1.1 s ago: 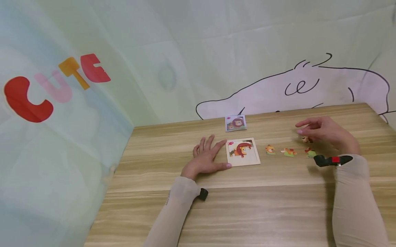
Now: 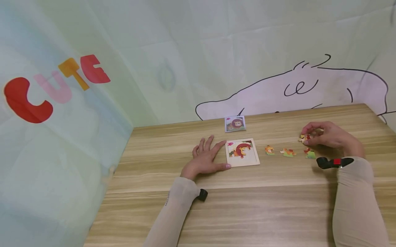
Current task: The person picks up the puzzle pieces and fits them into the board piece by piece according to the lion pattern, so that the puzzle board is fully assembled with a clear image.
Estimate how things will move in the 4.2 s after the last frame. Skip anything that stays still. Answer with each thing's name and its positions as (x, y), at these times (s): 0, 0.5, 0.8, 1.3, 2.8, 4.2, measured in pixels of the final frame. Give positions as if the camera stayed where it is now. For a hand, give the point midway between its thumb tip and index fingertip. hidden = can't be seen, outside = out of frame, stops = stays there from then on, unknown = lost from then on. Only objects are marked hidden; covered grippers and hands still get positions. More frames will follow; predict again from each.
yellow and red lion face puzzle piece: (304, 138) (301, 134) (297, 130) (284, 128) (248, 149) (249, 151)
right hand: (293, 139) (290, 133) (287, 127) (276, 126) (243, 147) (241, 148)

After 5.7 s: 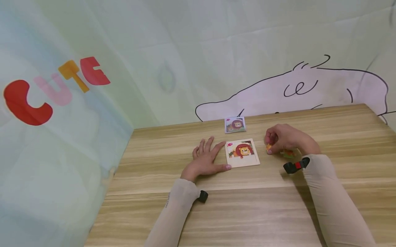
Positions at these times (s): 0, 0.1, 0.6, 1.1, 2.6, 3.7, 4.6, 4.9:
orange cub corner puzzle piece: (269, 148) (269, 147) (266, 144) (260, 137) (239, 149) (233, 159) stops
right hand: (259, 148) (258, 148) (256, 142) (251, 136) (230, 147) (225, 157) (223, 155) (223, 152)

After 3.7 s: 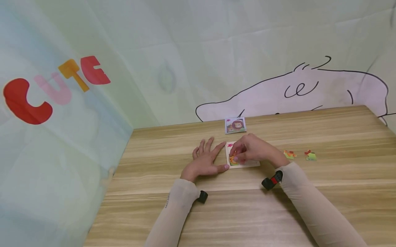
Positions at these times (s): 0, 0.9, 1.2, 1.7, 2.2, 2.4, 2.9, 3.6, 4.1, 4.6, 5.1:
orange and green edge puzzle piece: (290, 154) (290, 154) (290, 154) (290, 154) (290, 154) (290, 154) (290, 154) (287, 153) (285, 154) (285, 151) (278, 144)
right hand: (225, 158) (224, 156) (223, 153) (238, 140) (251, 140) (255, 143) (265, 148) (278, 153) (276, 154) (274, 150) (268, 141)

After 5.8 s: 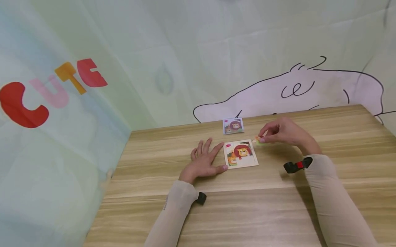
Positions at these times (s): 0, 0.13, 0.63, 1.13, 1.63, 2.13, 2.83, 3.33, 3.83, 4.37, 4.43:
orange and green edge puzzle piece: (258, 141) (255, 142) (246, 148) (241, 156) (240, 161) stops
right hand: (251, 139) (248, 141) (240, 146) (234, 153) (232, 158) (233, 158) (234, 157) (244, 153) (263, 148) (279, 149) (282, 149)

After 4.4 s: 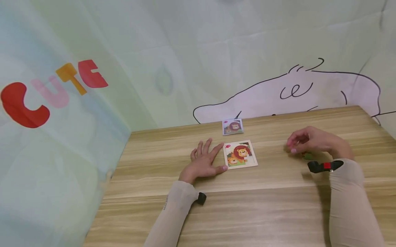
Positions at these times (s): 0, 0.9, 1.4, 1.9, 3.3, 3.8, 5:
green and red corner puzzle piece: (308, 155) (306, 150) (304, 149) (299, 148) (274, 150) (262, 150) (250, 159)
right hand: (281, 149) (294, 149) (293, 148) (289, 145) (263, 146) (251, 146) (239, 156)

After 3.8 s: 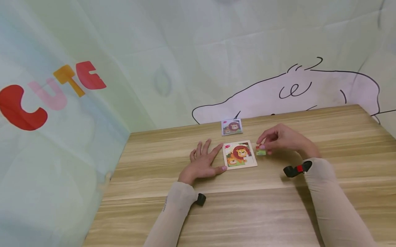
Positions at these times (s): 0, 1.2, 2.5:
green and red corner puzzle piece: (261, 150) (249, 160) (249, 160)
right hand: (251, 146) (239, 156) (241, 146)

